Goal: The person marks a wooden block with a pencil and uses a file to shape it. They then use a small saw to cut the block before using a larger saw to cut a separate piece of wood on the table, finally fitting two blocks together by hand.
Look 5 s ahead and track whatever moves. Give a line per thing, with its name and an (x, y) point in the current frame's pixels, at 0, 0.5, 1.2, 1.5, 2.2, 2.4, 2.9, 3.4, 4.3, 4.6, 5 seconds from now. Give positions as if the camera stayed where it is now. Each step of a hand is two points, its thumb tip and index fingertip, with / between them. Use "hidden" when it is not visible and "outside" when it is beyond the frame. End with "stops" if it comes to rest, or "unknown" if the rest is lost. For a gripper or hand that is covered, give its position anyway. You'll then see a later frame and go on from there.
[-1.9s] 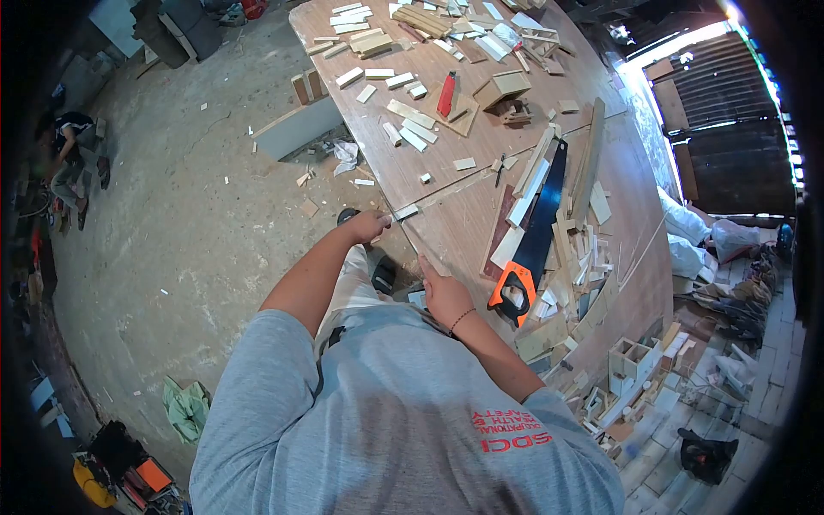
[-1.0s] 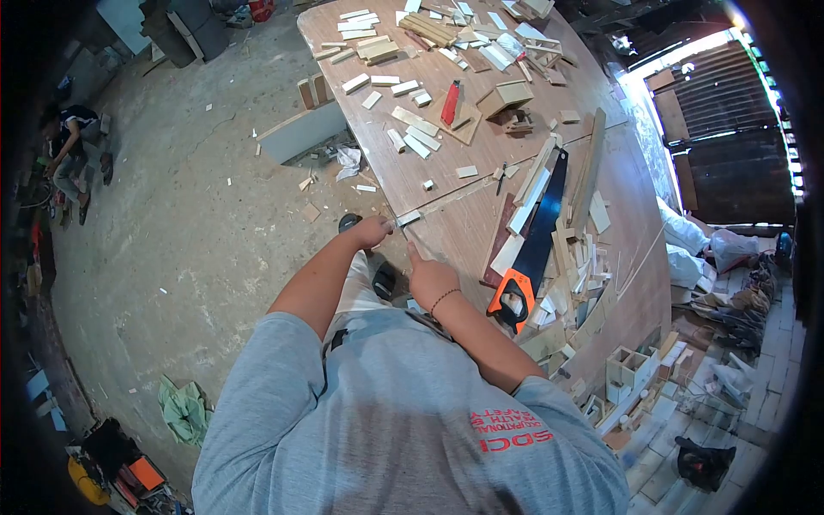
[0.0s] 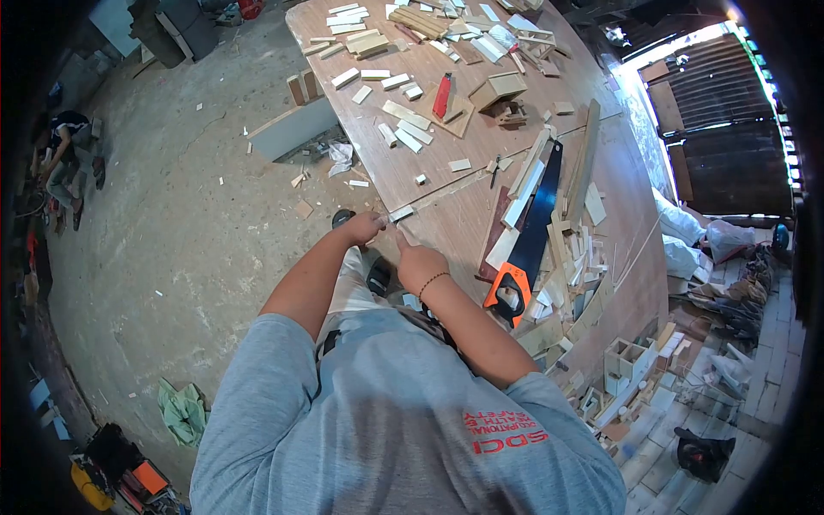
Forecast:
thin saw blade with dark handle: (388, 215) (386, 214) (394, 219) (393, 218) (392, 215) (391, 215) (396, 221) (385, 207) (392, 218) (388, 211) (448, 226)
left hand: (385, 221)/(381, 228) (385, 221)/(382, 230) (390, 218)/(385, 227) (388, 220)/(388, 230) (394, 240)/(386, 232) (389, 236)/(380, 232) (386, 236)/(376, 232) (389, 235)/(378, 232) (382, 235)/(376, 232) stops

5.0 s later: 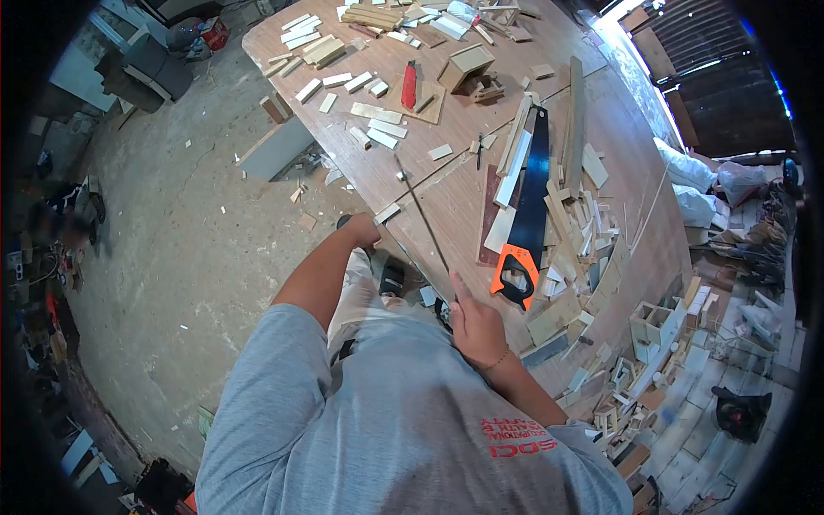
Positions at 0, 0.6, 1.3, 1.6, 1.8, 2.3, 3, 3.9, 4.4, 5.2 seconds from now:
small pale wooden block: (386, 214) (360, 199) (318, 202) (314, 197) (325, 198) (345, 204) (390, 179) (386, 217) stops
thin saw blade with dark handle: (425, 221) (411, 182) (284, 197) (303, 181) (288, 190) (375, 148) (388, 168) (374, 208) (365, 210) (362, 205)
left hand: (375, 237)/(370, 236) (356, 236)/(342, 216) (310, 249)/(301, 235) (307, 242)/(302, 229) (314, 238)/(305, 231) (333, 243)/(330, 232) (384, 210)/(371, 208) (383, 238)/(369, 237) stops
right hand: (454, 309)/(455, 273) (425, 273)/(426, 267) (336, 251)/(337, 246) (333, 236)/(340, 235) (332, 242)/(339, 240) (383, 221)/(387, 221) (418, 218)/(421, 222) (412, 251)/(418, 250) (390, 248)/(399, 249) (388, 244)/(394, 244)

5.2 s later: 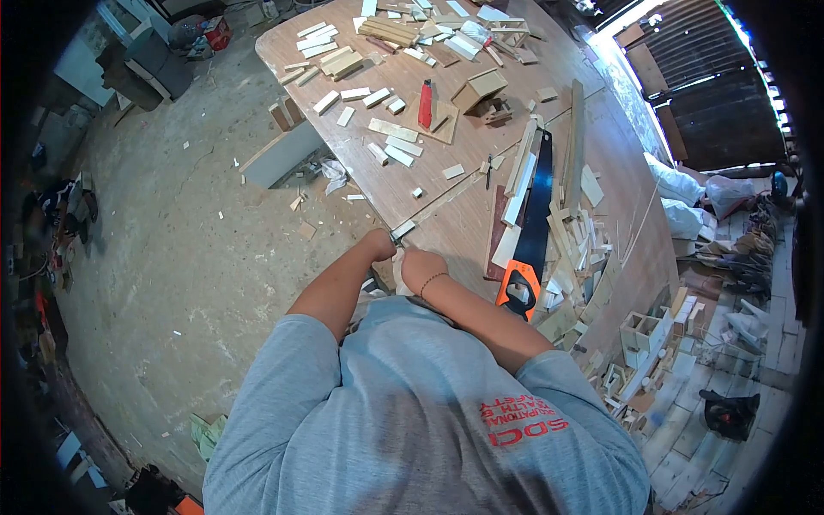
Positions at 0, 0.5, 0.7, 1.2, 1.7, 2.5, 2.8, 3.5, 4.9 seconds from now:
thin saw blade with dark handle: (382, 221) (382, 222) (386, 225) (396, 238) (398, 242) (400, 244) (390, 229) (401, 245) (390, 232)
right hand: (407, 259)/(411, 259) (404, 252)/(409, 253) (411, 253)/(416, 253) (418, 266)/(421, 263) (417, 266)/(420, 265) (417, 271)/(424, 271) (407, 253)/(410, 253) (418, 271)/(423, 269) (405, 257)/(408, 255)

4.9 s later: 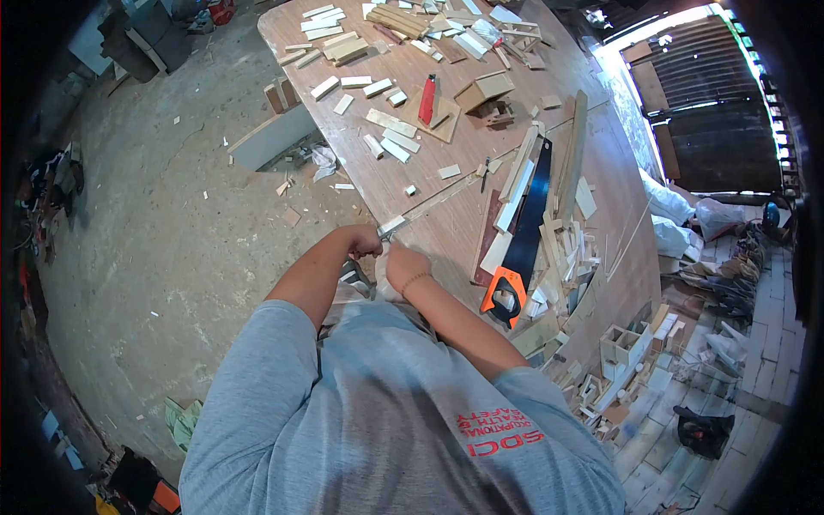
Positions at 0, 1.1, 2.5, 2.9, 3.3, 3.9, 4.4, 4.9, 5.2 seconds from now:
right hand: (394, 257)/(396, 254) (395, 253)/(397, 245) (402, 268)/(396, 248) (394, 260)/(390, 240) (401, 270)/(396, 249) (406, 270)/(400, 250) (405, 270)/(404, 259) (404, 270)/(395, 250) (395, 262)/(396, 252)

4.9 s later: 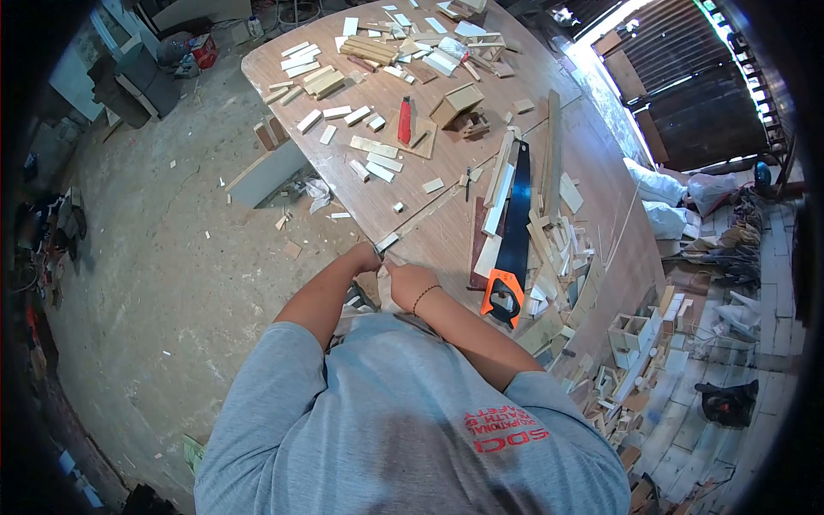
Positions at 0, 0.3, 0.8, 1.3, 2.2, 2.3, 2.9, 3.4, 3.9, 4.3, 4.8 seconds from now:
right hand: (398, 279)/(388, 262) (389, 273)/(389, 264) (395, 276)/(388, 263) (409, 294)/(395, 267) (402, 285)/(391, 257) (413, 308)/(402, 278) (411, 302)/(402, 276) (414, 300)/(402, 273) (404, 283)/(389, 260) (409, 290)/(394, 266) (397, 275)/(384, 253)

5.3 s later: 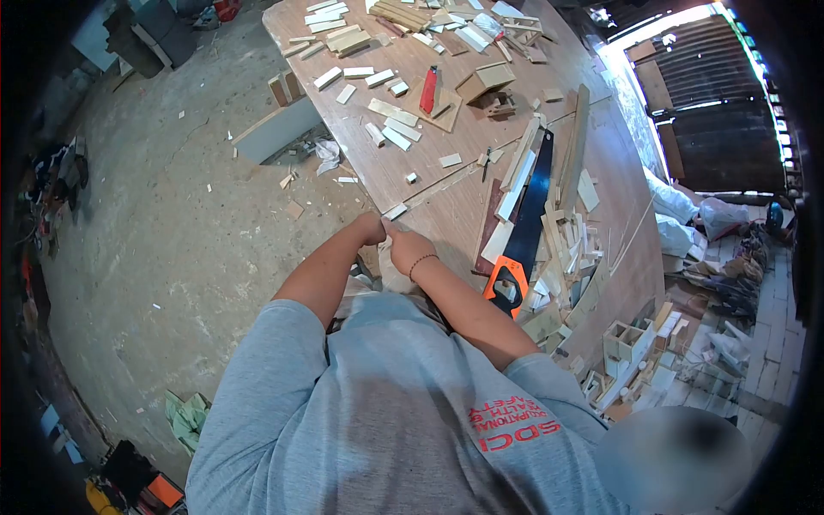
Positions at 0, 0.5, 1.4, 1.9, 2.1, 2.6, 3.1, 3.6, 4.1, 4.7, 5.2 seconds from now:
small pale wooden block: (394, 212) (389, 215) (443, 205) (424, 215) (416, 215) (404, 229) (387, 225) (388, 200) (372, 209) (378, 219) (385, 220)
thin saw blade with dark handle: (376, 206) (464, 219) (489, 179) (489, 179) (489, 179) (489, 179) (489, 179) (489, 179) (489, 179) (489, 179) hidden
orange-handled hand saw: (525, 233) (525, 233) (525, 233) (525, 233) (525, 233) (525, 233) (525, 233) (525, 233) (526, 234) (532, 237) (465, 206)
left hand: (381, 236)/(376, 237) (383, 243)/(379, 241) (427, 257)/(440, 207) (415, 265)/(429, 223) (408, 269)/(421, 231) (393, 279)/(408, 246) (374, 236)/(376, 215) (376, 214)/(377, 196) (370, 223)/(364, 210) (375, 235)/(369, 226) (374, 234)/(374, 222)
right hand: (402, 246)/(389, 220) (478, 285)/(485, 253) (438, 221)/(443, 206) (434, 239)/(426, 219) (445, 246)/(454, 205) (450, 250)/(458, 206) (490, 305)/(507, 293) (493, 308)/(508, 293) (495, 310)/(506, 293) (497, 294)/(506, 290) (477, 281)/(478, 282)

